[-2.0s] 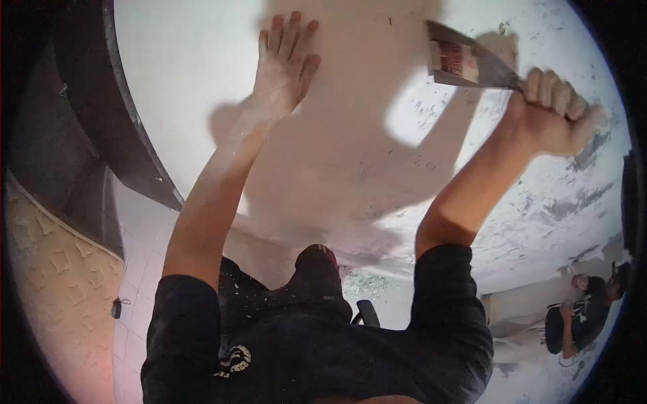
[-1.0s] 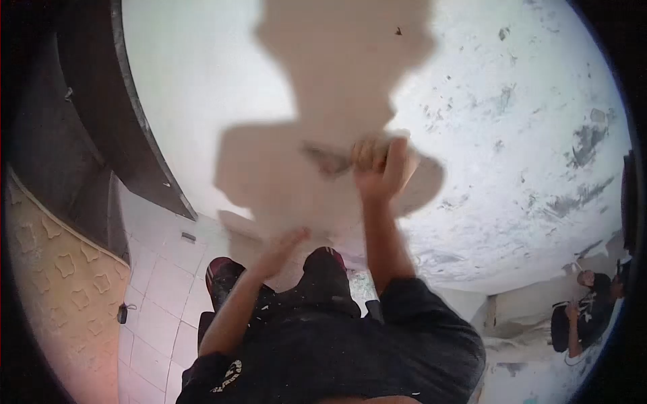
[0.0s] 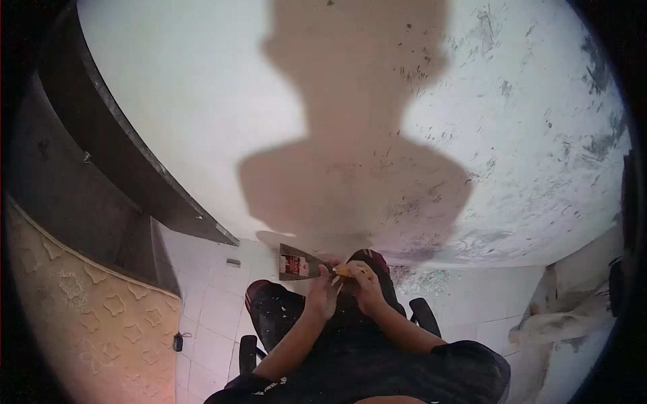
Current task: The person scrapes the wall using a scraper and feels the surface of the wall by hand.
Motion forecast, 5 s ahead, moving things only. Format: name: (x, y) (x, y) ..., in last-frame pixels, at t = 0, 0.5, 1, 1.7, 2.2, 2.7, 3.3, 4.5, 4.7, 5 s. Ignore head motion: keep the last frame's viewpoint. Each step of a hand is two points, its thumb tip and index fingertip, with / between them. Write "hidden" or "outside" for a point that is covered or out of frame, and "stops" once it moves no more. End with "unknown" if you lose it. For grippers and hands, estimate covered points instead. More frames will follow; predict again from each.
metal scraper with red label and yellow handle: (315, 267) (311, 258) (338, 268) (413, 313) (463, 344) (464, 321) (464, 272) outside outside outside
left hand: (320, 269)/(334, 262) (316, 262)/(328, 262) (336, 266)/(346, 276) (356, 337)/(359, 316) (247, 285)/(246, 285) (266, 294)/(263, 291) (225, 239)/(227, 234) (246, 49)/(225, 12) stops
right hand: (353, 268)/(348, 265) (361, 292)/(358, 292) (373, 296)/(372, 297) (410, 340)/(408, 333) (456, 349)/(450, 354) (472, 331)/(474, 330) (555, 204)/(535, 240) unknown

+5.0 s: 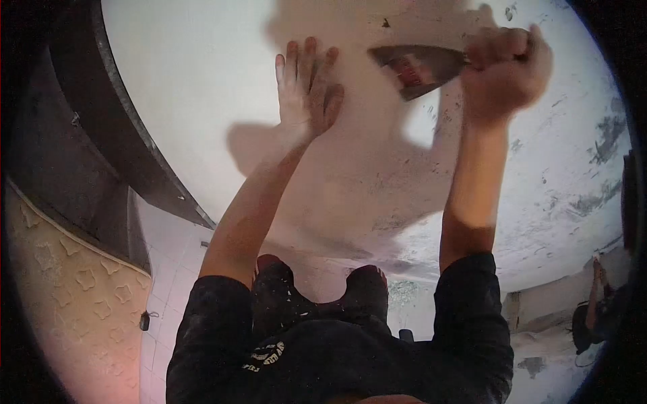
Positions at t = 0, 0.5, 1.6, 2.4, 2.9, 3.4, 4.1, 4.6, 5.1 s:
metal scraper with red label and yellow handle: (440, 66) (463, 59) (478, 44) (450, 37) (431, 27) (450, 20) (456, 26) (471, 42) (496, 55)
right hand: (552, 55)/(530, 74) (576, 53)/(558, 75) unknown

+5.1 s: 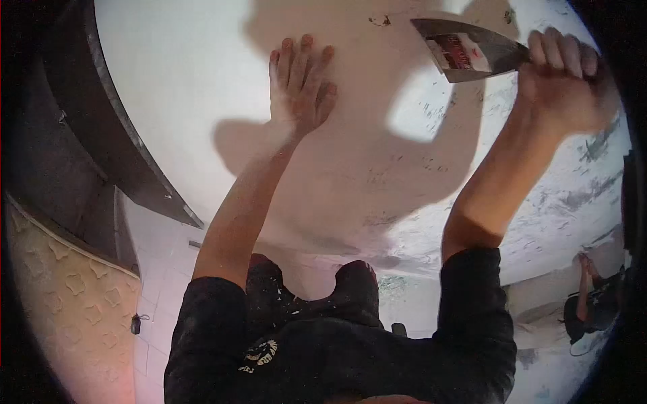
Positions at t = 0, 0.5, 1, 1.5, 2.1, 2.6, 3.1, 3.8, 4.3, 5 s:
metal scraper with red label and yellow handle: (493, 55) (499, 79) (496, 92) (501, 102) (477, 103) (480, 120) (446, 130) (449, 131) (489, 158) (490, 163)
left hand: (329, 81)/(329, 49) (326, 83)/(328, 50) (327, 84)/(326, 54) (331, 86)/(332, 55) (329, 86)/(328, 55) (331, 87)/(330, 56) (334, 87)/(330, 55) (329, 86)/(323, 57) (345, 94)/(339, 62) (340, 98)/(342, 64)
right hand: (578, 49)/(571, 72) (515, 33)/(506, 59) (582, 102)/(559, 123) (581, 112)/(557, 134) (580, 122)/(556, 143) (576, 148)/(551, 166) (544, 157)/(520, 174) (545, 170)/(516, 183) (555, 187)/(528, 197) (545, 193)/(522, 205)

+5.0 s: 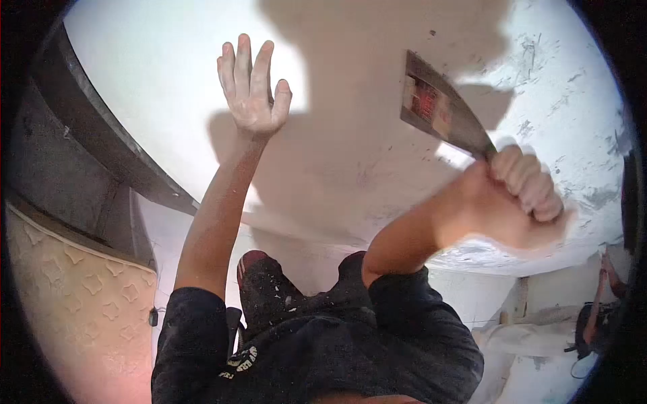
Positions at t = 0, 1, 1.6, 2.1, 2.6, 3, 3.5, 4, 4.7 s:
metal scraper with red label and yellow handle: (463, 126) (444, 84) (447, 96) (386, 198) (326, 252) (325, 261) (347, 248) (451, 142) (439, 140)
left hand: (278, 79)/(267, 44) (285, 79)/(271, 46) (276, 80)/(264, 46) (299, 226)/(309, 213) (312, 241)/(335, 234) (314, 253)/(331, 246) (318, 258)/(335, 247) (221, 287)/(231, 286) (238, 295)/(246, 293)
right hand: (551, 168)/(516, 186) (603, 161)/(557, 177) (583, 146)/(529, 154) (499, 214)/(455, 235) (392, 258)/(377, 270) (365, 275)/(358, 270) (432, 269)/(408, 275) (523, 215)/(493, 222) (484, 139)/(449, 169)

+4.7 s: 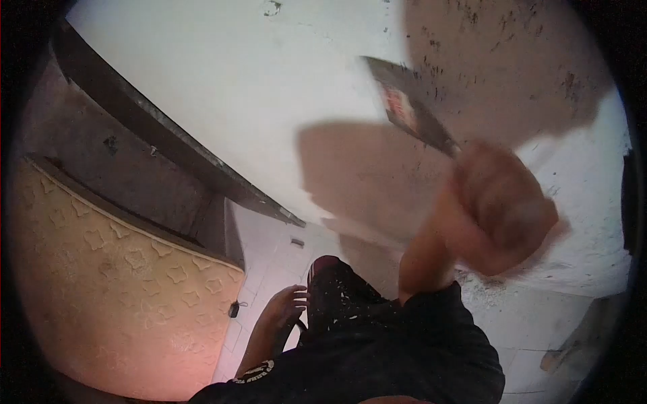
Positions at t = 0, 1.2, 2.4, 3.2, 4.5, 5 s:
metal scraper with red label and yellow handle: (427, 125) (416, 152) (338, 141) (399, 130) (331, 84) (312, 99)
left hand: (296, 291)/(306, 290) (304, 297)/(315, 298) (304, 300)/(314, 298) (309, 294)/(320, 296) (309, 292)/(319, 293) (310, 291)/(320, 290)
right hand: (487, 112)/(450, 158) (540, 234)/(471, 247) (449, 143)/(400, 191) (553, 202)/(452, 229) (488, 60)/(417, 135) (519, 96)/(440, 172)

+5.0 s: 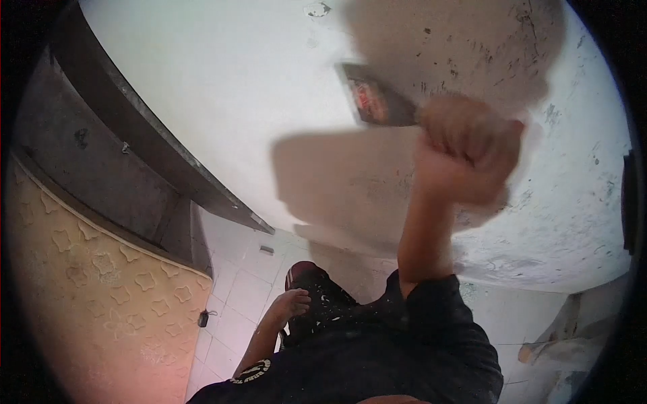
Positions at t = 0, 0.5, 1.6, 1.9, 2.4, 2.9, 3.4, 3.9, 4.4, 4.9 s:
metal scraper with red label and yellow handle: (394, 108) (372, 112) (448, 97) (410, 80) (397, 66) (397, 73) (381, 80) (367, 67) (347, 53) (334, 63)
right hand: (531, 134)/(483, 172) (504, 121)/(454, 160) (570, 107)/(512, 141) (584, 135)/(526, 166) (605, 138)/(540, 164) (594, 98)/(528, 132) (536, 81)/(480, 123) (568, 111)/(502, 140) unknown

